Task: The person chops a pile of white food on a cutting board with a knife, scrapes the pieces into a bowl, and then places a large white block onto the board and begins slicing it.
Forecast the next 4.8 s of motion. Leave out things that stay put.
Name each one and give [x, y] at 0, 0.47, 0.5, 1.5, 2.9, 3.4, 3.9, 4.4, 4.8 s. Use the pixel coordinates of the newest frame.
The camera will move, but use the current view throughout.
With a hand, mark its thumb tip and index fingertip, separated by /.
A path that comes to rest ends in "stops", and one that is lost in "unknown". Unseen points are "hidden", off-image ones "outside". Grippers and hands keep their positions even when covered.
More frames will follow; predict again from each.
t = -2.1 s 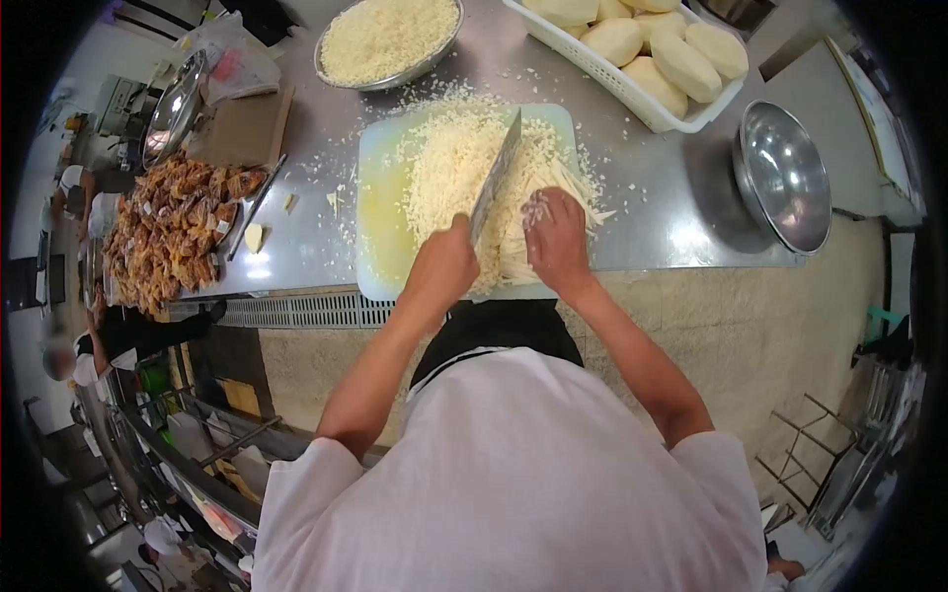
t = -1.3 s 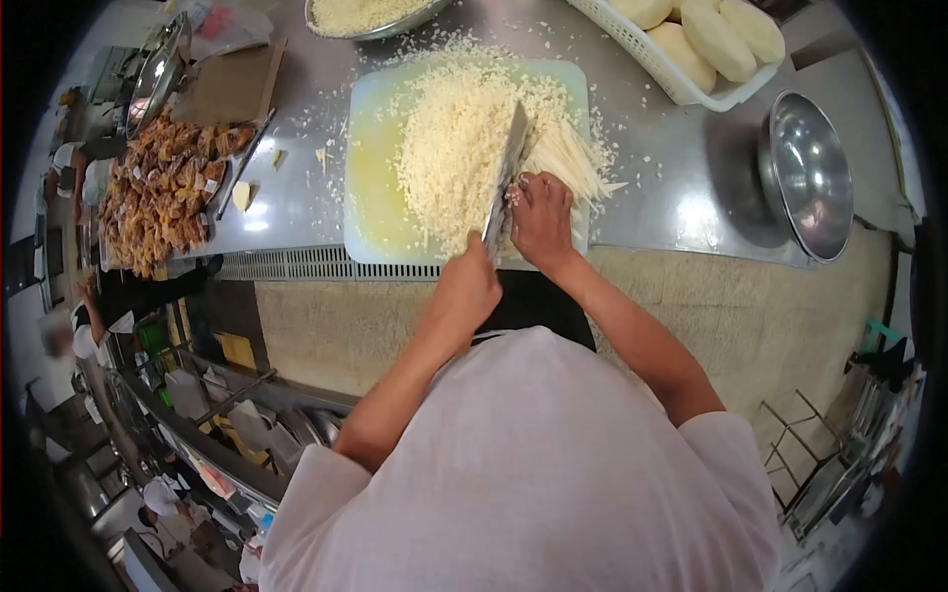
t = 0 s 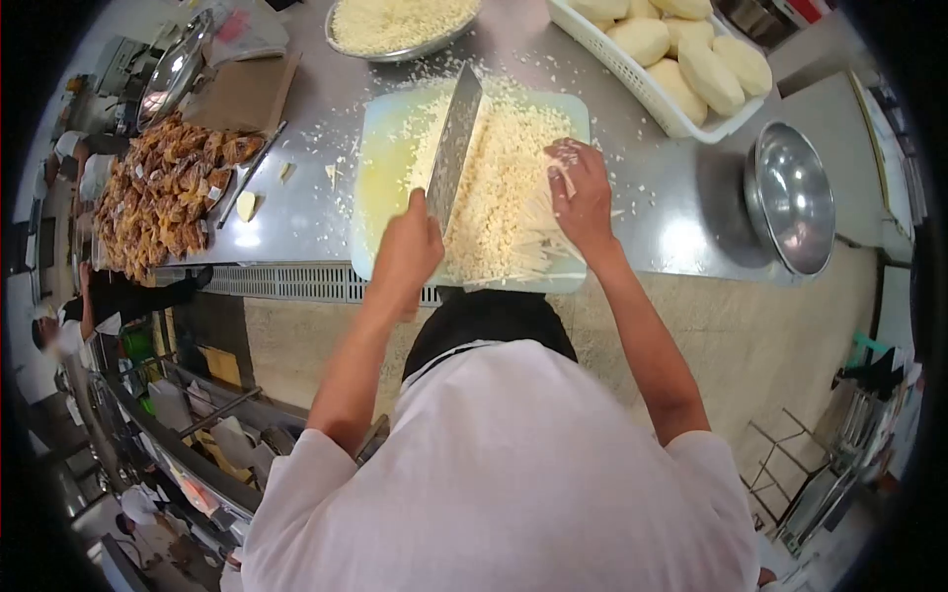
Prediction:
steel cleaver with wooden handle: [452, 154] [404, 173] [397, 170] [371, 229] [527, 178] [542, 174] [520, 177] [529, 180] [519, 200]
pile of diced white vegetable: [489, 181] [469, 180] [466, 178] [479, 175] stops
left hand: [433, 218]/[419, 200] [385, 229]/[380, 216] [377, 228]/[372, 215] [381, 277]/[378, 268] [474, 246]/[477, 226] [504, 238]/[500, 228] [482, 259]/[477, 242] [508, 252]/[501, 243] [507, 274]/[497, 257]
right hand: [556, 172]/[549, 152] [517, 110]/[512, 87] [510, 111]/[504, 88] [528, 275]/[552, 168] [541, 203]/[545, 191] [539, 205]/[541, 188] [543, 211]/[541, 196] [531, 218]/[526, 204] [529, 219]/[526, 201]

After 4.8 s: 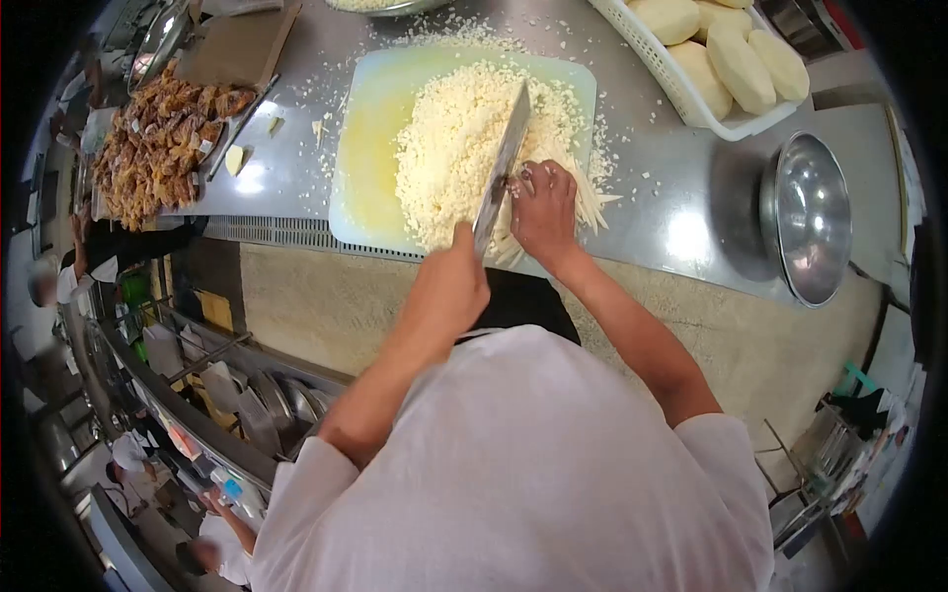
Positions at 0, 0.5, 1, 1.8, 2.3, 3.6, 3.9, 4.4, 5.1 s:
steel cleaver with wooden handle: [499, 175] [511, 150] [487, 132] [430, 106] [413, 257] [381, 106] [360, 97] [306, 165] [451, 124]
pile of diced white vegetable: [462, 148] [462, 148] [484, 147] [471, 152] [445, 151] [454, 131] [433, 129] [432, 149] [455, 140]
left hand: [476, 254]/[468, 235] [485, 226]/[479, 206] [448, 194]/[443, 180] [387, 156]/[382, 147] [348, 257]/[348, 250] [333, 149]/[327, 146] [332, 112]/[331, 112] [306, 211]/[306, 214] [413, 182]/[410, 180]
right hand: [515, 194]/[513, 174] [519, 194]/[514, 174] [529, 197]/[527, 182] [459, 264]/[457, 255] [573, 254]/[575, 253] [541, 79]/[548, 61] [444, 82]/[442, 72] [512, 240]/[535, 136] [501, 208]/[555, 138]

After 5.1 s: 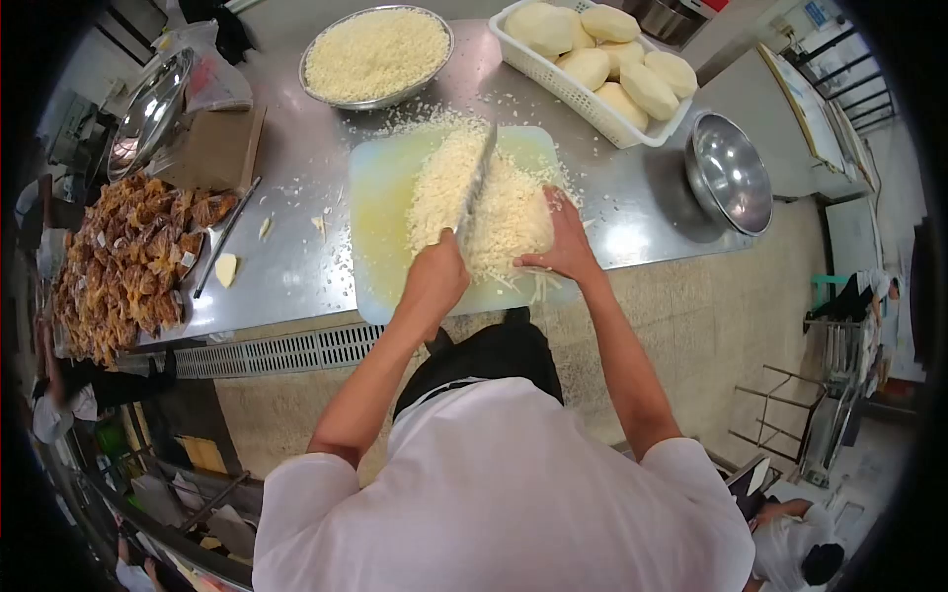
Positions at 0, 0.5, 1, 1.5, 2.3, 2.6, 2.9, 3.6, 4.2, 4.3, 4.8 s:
steel cleaver with wooden handle: [474, 189] [516, 192] [540, 201] [546, 201] [522, 208] [532, 205] [531, 207] [530, 224] [524, 207] [517, 201] [543, 206]
pile of diced white vegetable: [474, 204] [477, 191] [485, 193] [485, 193] [478, 199] [480, 202] [480, 202] [480, 202] [496, 200] [483, 199] [498, 198]
bundle of white vegetable strips: [545, 240] [568, 242] [563, 241] [563, 241] [563, 241] [563, 241] [563, 241] [563, 241] [555, 247] [557, 248] [565, 245]
left hand: [452, 245]/[446, 245] [491, 254]/[488, 246] [505, 267]/[504, 255] [515, 267]/[512, 256] [499, 269]/[496, 256] [516, 267]/[511, 258] [522, 277]/[513, 272] [528, 285]/[519, 277] [515, 280]/[504, 262] [505, 263]/[497, 246] [516, 270]/[511, 256]
right hand: [520, 253]/[548, 185] [548, 210]/[549, 201] [541, 215]/[543, 203] [543, 216]/[544, 201] [535, 233]/[534, 222] [536, 235]/[534, 223] [536, 240]/[532, 223] [536, 236]/[533, 219] [557, 210]/[554, 196] [555, 216]/[553, 200] [549, 220]/[549, 210]

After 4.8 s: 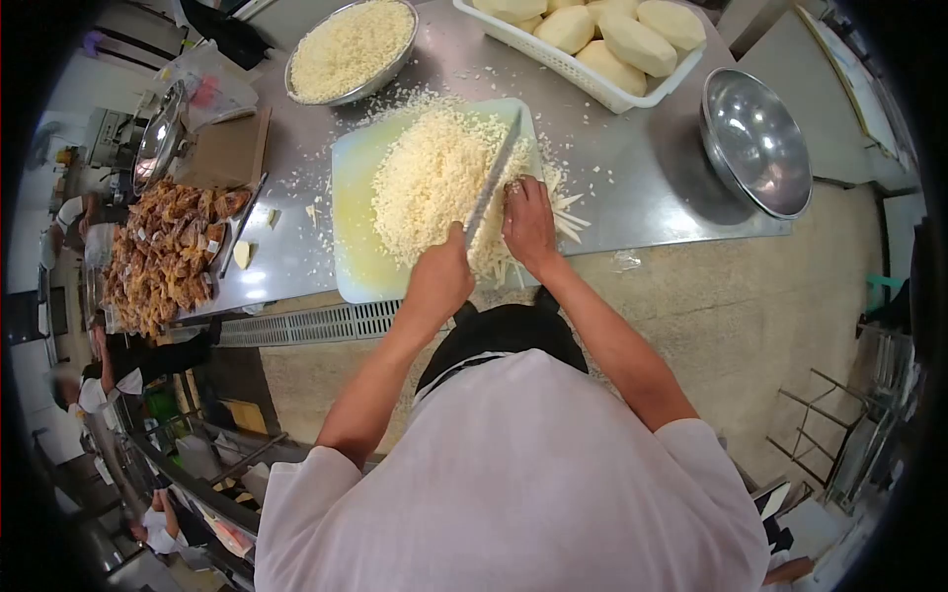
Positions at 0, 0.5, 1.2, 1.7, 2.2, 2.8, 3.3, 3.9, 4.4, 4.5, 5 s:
steel cleaver with wooden handle: [490, 184] [501, 180] [503, 187] [498, 191] [486, 175] [497, 182] [513, 184] [464, 182] [431, 203] [414, 187] [378, 171]
pile of diced white vegetable: [432, 181] [432, 181] [432, 181] [432, 181] [432, 181] [439, 181] [439, 181] [414, 181] [400, 188] [405, 189] [406, 193]
bundle of white vegetable strips: [533, 225] [533, 225] [533, 225] [533, 225] [523, 227] [533, 229] [538, 226] [521, 235] [512, 238] stops
left hand: [460, 252]/[456, 238] [463, 247]/[461, 230] [469, 258]/[465, 243] [469, 260]/[464, 249] [456, 240]/[452, 226] [466, 252]/[464, 240] [476, 252]/[474, 239] [434, 244]/[429, 235] [385, 261]/[384, 248] [380, 259]/[379, 248] [356, 247]/[354, 237]
right hand: [511, 197]/[510, 187] [513, 202]/[510, 188] [513, 202]/[511, 189] [513, 204]/[512, 190] [525, 185]/[526, 174] [521, 201]/[519, 188] [521, 207]/[519, 192] [525, 199]/[520, 190] [519, 180]/[514, 170] [520, 176]/[517, 166] [499, 158]/[499, 145]

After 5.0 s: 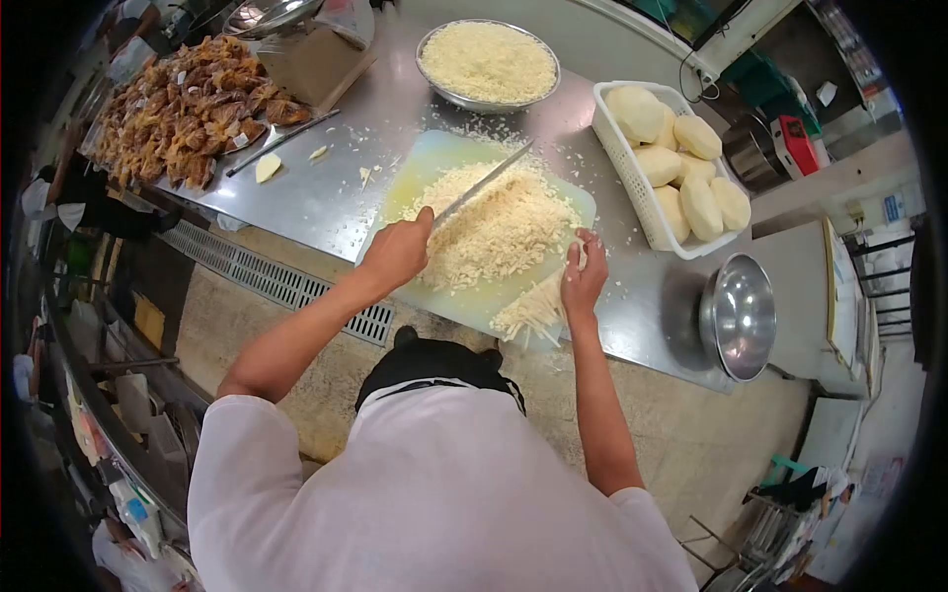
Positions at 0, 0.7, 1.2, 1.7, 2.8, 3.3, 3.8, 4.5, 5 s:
steel cleaver with wooden handle: [477, 188] [492, 186] [375, 252] [484, 211] [394, 212] [462, 212] [533, 231] [562, 262] [551, 275]
pile of diced white vegetable: [493, 223] [463, 234] [461, 235] [485, 230] [487, 237] [503, 235] [508, 234] [520, 231] [520, 231]
bundle of white vegetable strips: [538, 306] [538, 306] [538, 306] [538, 306] [543, 288] [545, 292] [557, 293] [562, 304] [562, 304]
left hand: [415, 239]/[416, 229] [437, 187]/[441, 184] [372, 291]/[373, 287] [455, 265]/[448, 256] [379, 256]/[381, 255] [455, 271]/[447, 272] [493, 283]/[487, 273] [517, 308]/[517, 299] [517, 318]/[514, 309]
right hand: [576, 241]/[579, 230] [517, 211]/[511, 193] [515, 191]/[509, 181] [538, 247]/[559, 216] [512, 297]/[560, 247] [520, 313]/[563, 259] [542, 294]/[559, 278] [547, 286]/[553, 274] [545, 285]/[553, 270]

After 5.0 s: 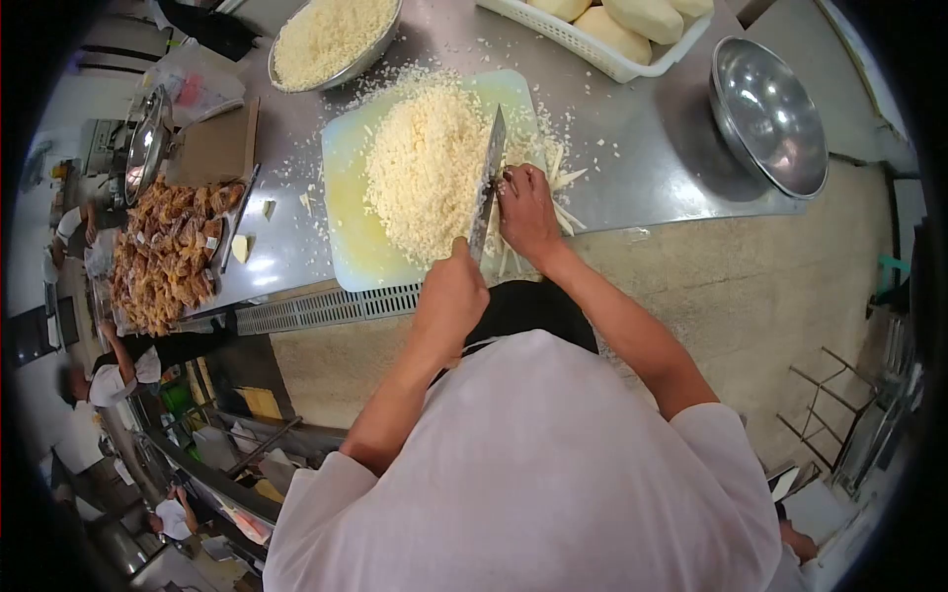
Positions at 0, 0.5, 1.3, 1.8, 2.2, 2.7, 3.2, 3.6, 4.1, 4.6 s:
steel cleaver with wooden handle: [486, 188] [488, 177] [480, 155] [505, 164] [501, 173] [513, 158] [511, 171] [504, 173] [508, 162] [486, 164]
left hand: [474, 254]/[468, 246] [479, 243]/[471, 240] [459, 221]/[453, 213] [468, 231]/[468, 221] [461, 244]/[459, 229] [481, 232]/[476, 217] [480, 241]/[475, 229] [476, 245]/[472, 235] [486, 234]/[478, 228] [462, 230]/[454, 221]
right hand: [504, 194]/[501, 175] [508, 197]/[502, 178] [502, 235]/[514, 170] [514, 189]/[513, 180] [513, 193]/[512, 178] [516, 198]/[515, 179] [520, 197]/[516, 181] [519, 198]/[513, 180] [522, 199]/[516, 182] [509, 237]/[521, 185]

